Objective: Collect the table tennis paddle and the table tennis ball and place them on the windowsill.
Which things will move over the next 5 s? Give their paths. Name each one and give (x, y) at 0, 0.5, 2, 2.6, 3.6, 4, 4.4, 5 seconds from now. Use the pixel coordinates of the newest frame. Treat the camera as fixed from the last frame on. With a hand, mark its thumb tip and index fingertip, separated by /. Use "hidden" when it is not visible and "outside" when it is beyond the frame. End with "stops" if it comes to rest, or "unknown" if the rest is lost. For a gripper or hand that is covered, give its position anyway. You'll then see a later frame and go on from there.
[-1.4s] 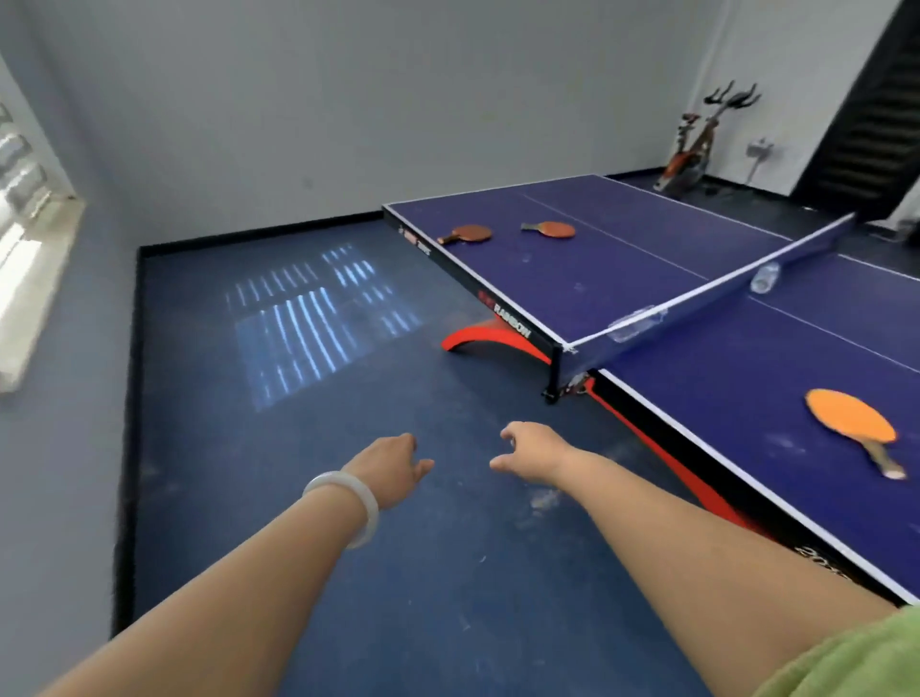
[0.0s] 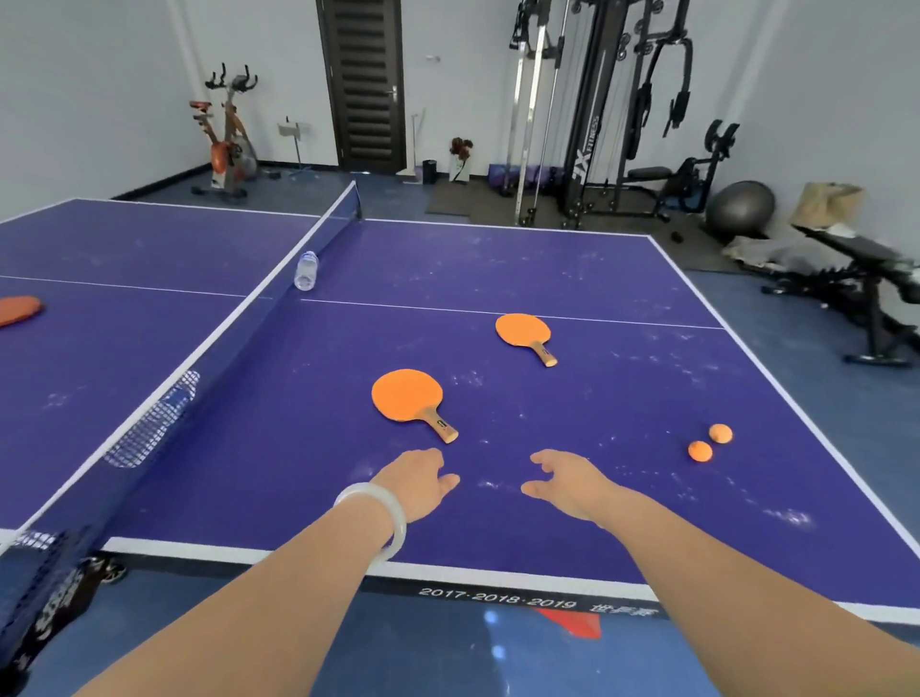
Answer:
orange table tennis paddle: (525, 333) (525, 333) (539, 354) (527, 378) (498, 408) (501, 420) (490, 413) (318, 450)
orange table tennis paddle: (411, 400) (411, 400) (411, 400) (411, 400) (427, 418) (433, 428) (433, 430) (237, 513)
left hand: (453, 470)/(439, 459) (506, 404)/(491, 407) (519, 386)/(481, 369) (491, 392)/(464, 386) (456, 456)/(433, 458) (459, 459)/(433, 464) (451, 459)/(438, 467) (307, 534)/(305, 552)
right hand: (525, 483)/(533, 454) (552, 412)/(556, 397) (549, 383)/(553, 382) (533, 419)/(542, 422) (504, 452)/(514, 458) (506, 468)/(518, 474) (496, 462)/(507, 468) (358, 489)/(383, 488)

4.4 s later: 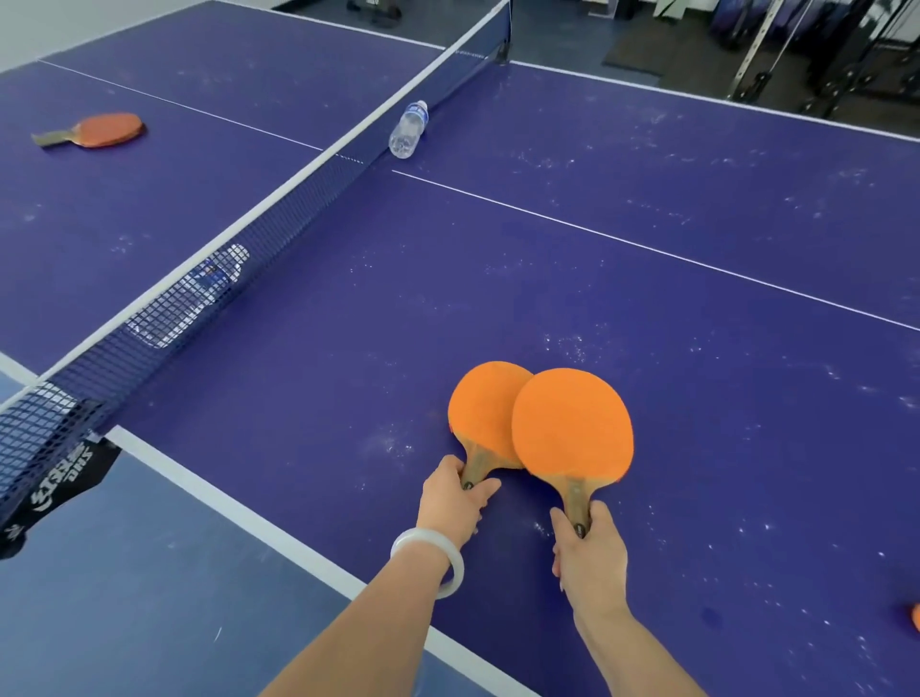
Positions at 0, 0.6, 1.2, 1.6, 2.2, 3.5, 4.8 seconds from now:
orange table tennis paddle: (572, 437) (243, 468) outside outside outside outside outside
orange table tennis paddle: (486, 420) (169, 496) outside outside outside outside outside
left hand: (492, 478)/(472, 481) (233, 568)/(221, 594) outside outside outside outside outside
right hand: (555, 513)/(569, 531) (318, 526)/(352, 537) outside outside outside outside outside

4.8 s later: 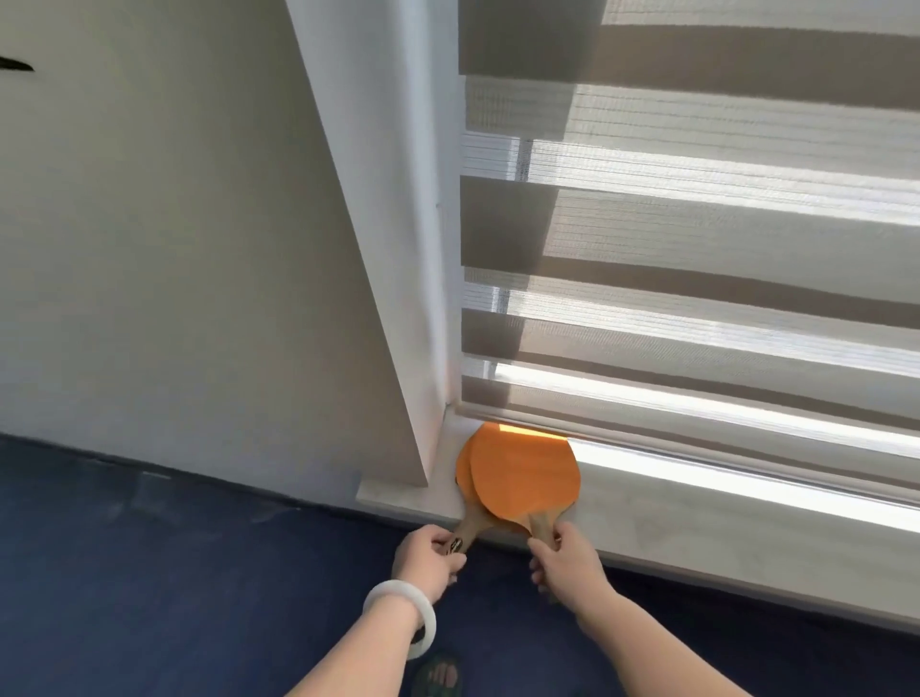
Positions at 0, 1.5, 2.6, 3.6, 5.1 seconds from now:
orange table tennis paddle: (526, 481) (510, 490) (508, 498) hidden hidden
orange table tennis paddle: (469, 489) (464, 512) hidden hidden hidden
left hand: (457, 562)/(455, 544) (445, 579)/(450, 552) (477, 549)/(483, 529) unknown
right hand: (534, 542)/(533, 538) (512, 555)/(515, 549) (585, 571)/(596, 569) unknown

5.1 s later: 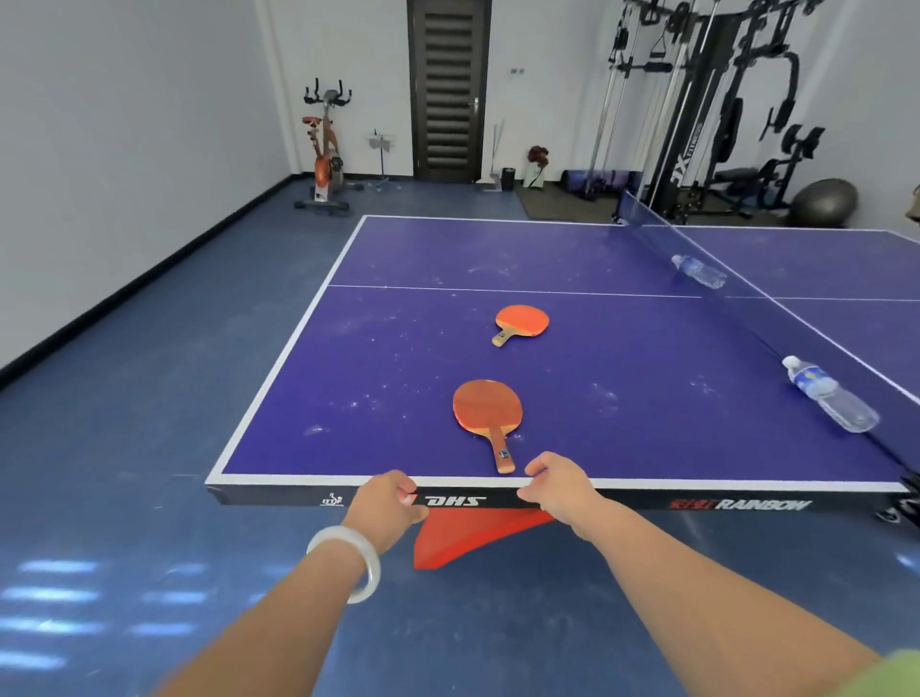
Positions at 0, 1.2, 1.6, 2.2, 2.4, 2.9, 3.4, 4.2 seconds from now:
dark red-brown table tennis paddle: (489, 414) (483, 393) (500, 376) (566, 338) (570, 333) (559, 315) (559, 312) (618, 334)
bright red table tennis paddle: (520, 323) (520, 323) (520, 323) (520, 323) (520, 323) (521, 322) (521, 326) (570, 357)
left hand: (421, 507)/(412, 490) (446, 440)/(423, 401) (445, 436)/(424, 401) (517, 364)/(497, 344) (519, 343)/(497, 331) (517, 337)/(498, 333) (514, 339)/(503, 336) (561, 371)/(552, 366)
right hand: (524, 493)/(528, 475) (493, 454)/(500, 453) (509, 423)/(517, 432) (564, 381)/(570, 394) (568, 377)/(574, 387) (553, 358)/(559, 367) (553, 356)/(558, 364) (605, 389)/(607, 400)

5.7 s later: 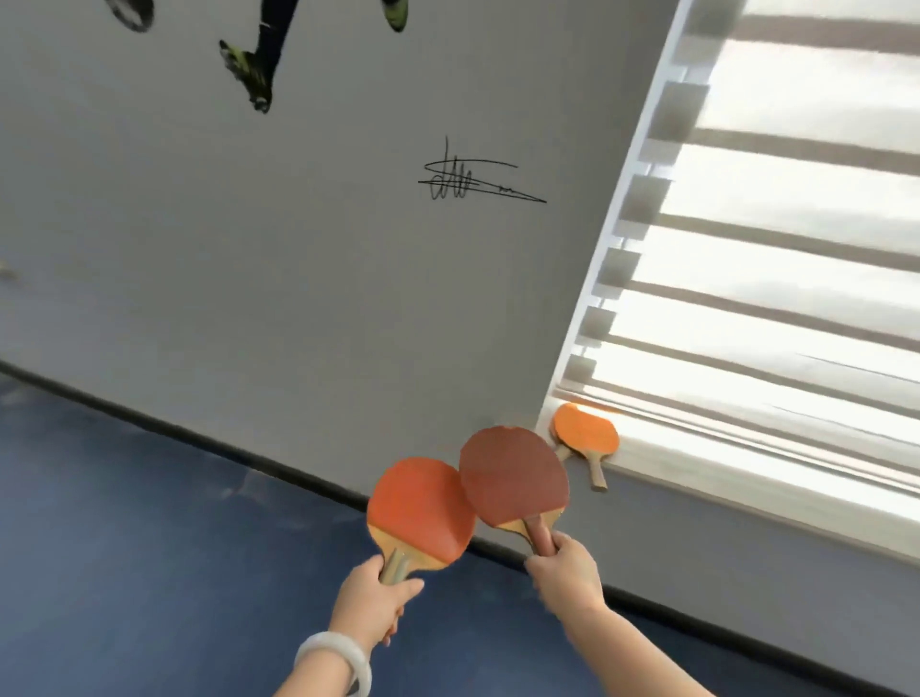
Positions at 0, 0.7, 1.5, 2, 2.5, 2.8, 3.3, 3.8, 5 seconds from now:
dark red-brown table tennis paddle: (516, 484) (640, 422) (623, 414) (607, 413) (607, 418) (606, 418) (606, 418) (612, 408) hidden
bright red table tennis paddle: (420, 517) (582, 416) (581, 407) (571, 417) (574, 416) (573, 415) (573, 415) (570, 439) hidden
left hand: (414, 588)/(402, 587) (573, 462)/(561, 461) (587, 443)/(574, 443) (571, 457)/(563, 440) (564, 459)/(563, 439) (563, 457)/(564, 438) (563, 458)/(562, 441) (520, 435)/(516, 420) outside
right hand: (540, 572)/(534, 561) (654, 480)/(653, 480) (632, 466)/(627, 461) (603, 455)/(610, 463) (607, 461)/(611, 468) (604, 461)/(611, 467) (607, 463)/(613, 467) (566, 419)/(561, 415) outside

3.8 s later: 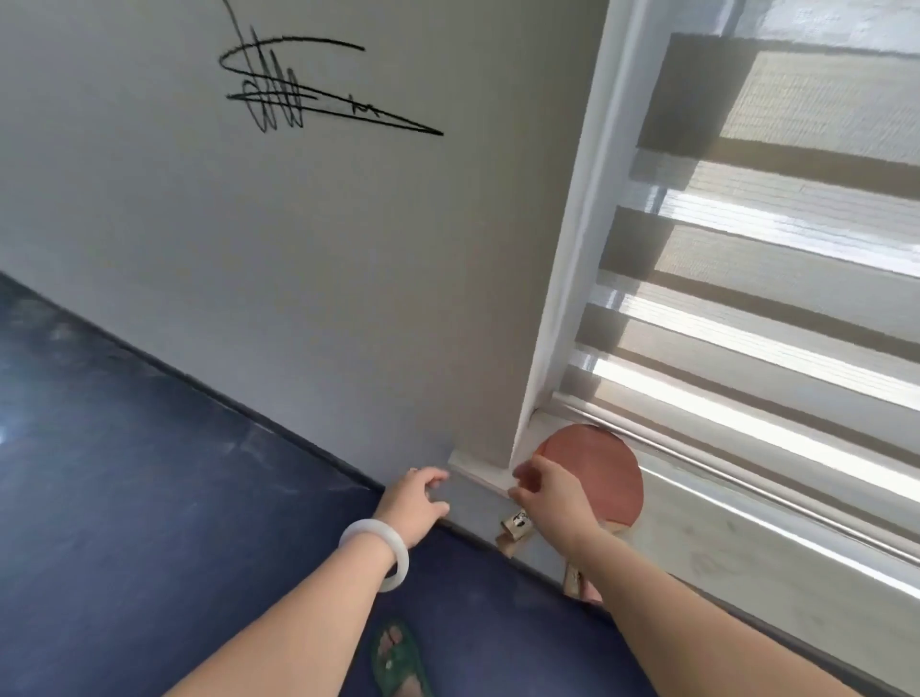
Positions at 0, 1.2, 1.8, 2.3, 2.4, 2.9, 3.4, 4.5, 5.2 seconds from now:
left hand: (444, 506)/(448, 475) outside unknown
right hand: (516, 490)/(514, 477) outside outside unknown

